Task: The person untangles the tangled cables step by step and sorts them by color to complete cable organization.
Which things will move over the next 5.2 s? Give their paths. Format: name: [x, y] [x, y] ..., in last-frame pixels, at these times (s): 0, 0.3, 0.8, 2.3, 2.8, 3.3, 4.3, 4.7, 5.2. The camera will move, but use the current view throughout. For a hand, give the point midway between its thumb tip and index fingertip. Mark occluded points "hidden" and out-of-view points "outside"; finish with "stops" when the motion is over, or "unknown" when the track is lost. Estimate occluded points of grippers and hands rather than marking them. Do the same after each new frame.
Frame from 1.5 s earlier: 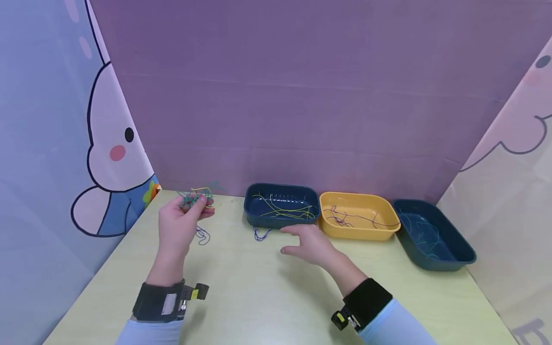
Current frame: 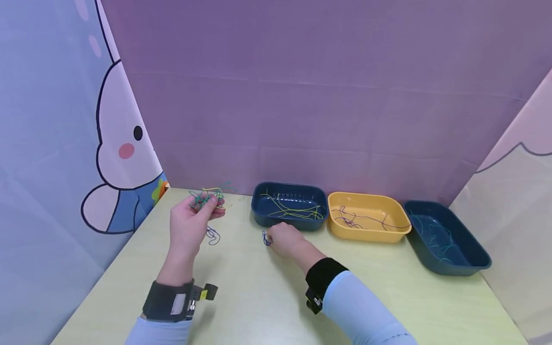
tangled bundle of colored cables: [207, 199] [208, 200] [211, 199] [220, 202] [221, 202] [221, 202] [222, 203] stops
small coiled purple cable: [267, 239] [266, 240] [269, 229] [373, 219] [370, 209] [366, 209] [357, 224] stops
long thin purple cable: [213, 236] [214, 236] [216, 237] [223, 239] [224, 240] [225, 241] stops
left hand: [218, 196] [219, 196] [222, 197] [231, 201] stops
right hand: [271, 239] [270, 239] [271, 231] [367, 224] [363, 212] [360, 211] [358, 203] [359, 204] [366, 219]

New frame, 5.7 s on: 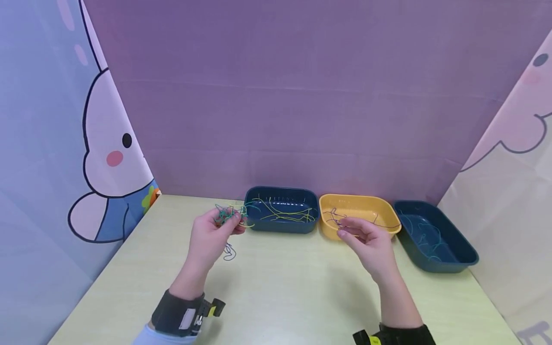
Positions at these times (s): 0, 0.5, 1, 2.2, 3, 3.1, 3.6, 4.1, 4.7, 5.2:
tangled bundle of colored cables: [230, 215] [255, 229] [272, 242] [263, 235] [251, 223] [249, 222] [237, 214] stops
thin green cable: hidden hidden [286, 245] [295, 240] [305, 217] [309, 217] [321, 206] [337, 211] [371, 212] [408, 212]
long thin purple cable: [229, 252] [248, 265] [259, 278] [253, 271] [240, 259] [237, 259] [230, 253] stops
left hand: [240, 214] [262, 228] [277, 243] [271, 235] [255, 225] [253, 224] [243, 217] stops
right hand: [335, 224] [301, 235] [289, 245] [303, 240] [344, 222] [350, 220] [373, 214] [369, 215] [376, 214] [401, 217]

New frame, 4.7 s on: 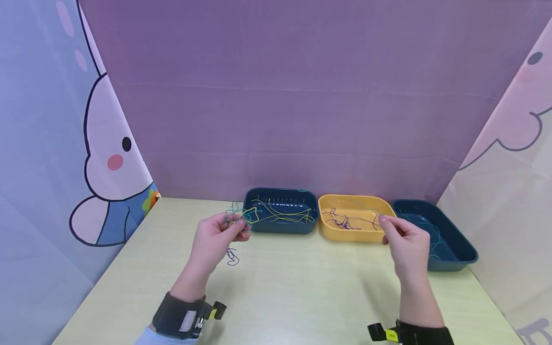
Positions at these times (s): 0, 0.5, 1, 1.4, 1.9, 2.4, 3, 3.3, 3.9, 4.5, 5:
tangled bundle of colored cables: [241, 217] [240, 216] [242, 217] [242, 217] [242, 217] [243, 217] [246, 218] [248, 220] [253, 223] [265, 232] [273, 238]
thin green cable: [369, 212] [406, 212] [433, 217] [436, 221] [433, 241] [427, 235] stops
long thin purple cable: [233, 257] [232, 257] [233, 257] [233, 257] [233, 257] [234, 258] [235, 258] [237, 260] [241, 262] [250, 271] [257, 275]
left hand: [245, 219] [245, 219] [246, 219] [246, 219] [246, 220] [247, 220] [249, 221] [252, 222] [256, 226] [268, 234] [275, 241]
right hand: [374, 214] [400, 216] [428, 228] [435, 237] [436, 236] [428, 224] [394, 208] [372, 208] [338, 217] [299, 231] [292, 236]

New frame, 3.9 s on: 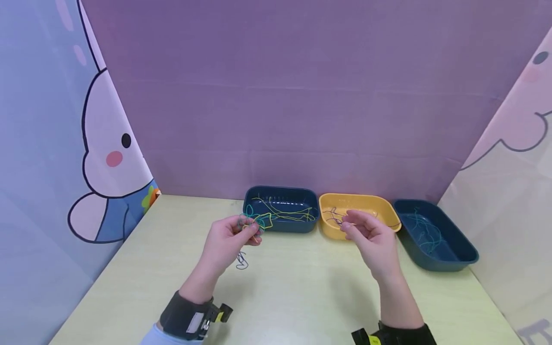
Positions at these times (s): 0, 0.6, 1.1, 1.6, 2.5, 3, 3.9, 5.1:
tangled bundle of colored cables: [254, 221] [266, 231] [274, 237] [273, 236] [269, 232] [248, 215] [239, 210] [241, 210]
thin green cable: hidden hidden [288, 237] [289, 236] [293, 236] [293, 226] [315, 203] [359, 211]
long thin purple cable: [241, 261] [250, 270] [257, 275] [256, 274] [252, 269] [242, 256] [235, 252] [236, 254]
left hand: [257, 224] [268, 233] [276, 240] [275, 238] [270, 234] [252, 220] [243, 214] [246, 216]
right hand: [339, 217] [300, 230] [293, 235] [295, 235] [304, 232] [323, 224] [349, 218] [380, 214]

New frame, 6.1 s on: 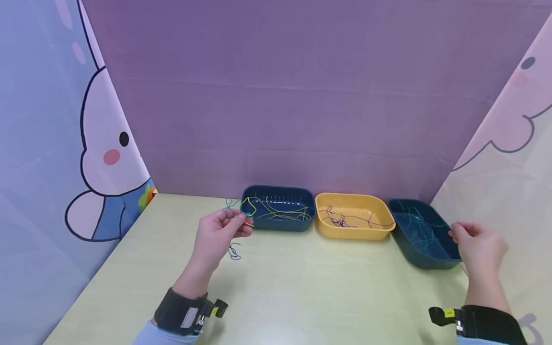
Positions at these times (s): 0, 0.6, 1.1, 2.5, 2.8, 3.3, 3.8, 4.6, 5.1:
tangled bundle of colored cables: [241, 209] [239, 209] [238, 209] [231, 206] [225, 204] [221, 203] [221, 203] [226, 204] [228, 204]
left hand: [245, 214] [243, 213] [242, 213] [238, 210] [234, 207] [230, 205] [231, 205] [236, 207] [237, 207]
right hand: [440, 220] [429, 225] [428, 225] [382, 216] [365, 221] [328, 228] [277, 242] [239, 253] [244, 252]

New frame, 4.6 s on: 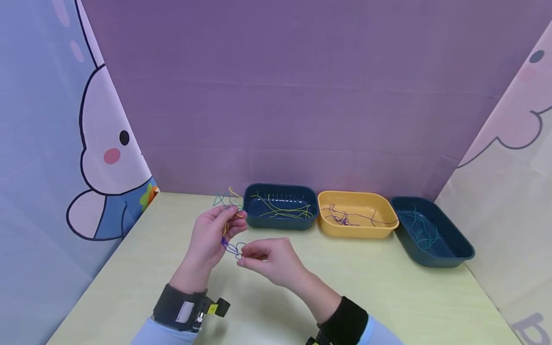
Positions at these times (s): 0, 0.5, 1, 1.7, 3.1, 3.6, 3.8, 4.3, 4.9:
tangled bundle of colored cables: [228, 203] [229, 203] [225, 203] [220, 203] [216, 201] [216, 201] [217, 201] [218, 201] [222, 202]
long thin purple cable: [233, 249] [237, 246] [248, 241] [264, 242] [353, 219] [357, 217] [359, 216] [365, 215] [372, 207]
left hand: [237, 206] [239, 207] [236, 206] [229, 203] [225, 201] [225, 202] [225, 203] [226, 202] [231, 204]
right hand: [240, 253] [246, 252] [261, 249] [287, 248] [359, 231] [364, 229] [367, 228] [373, 226] [375, 213]

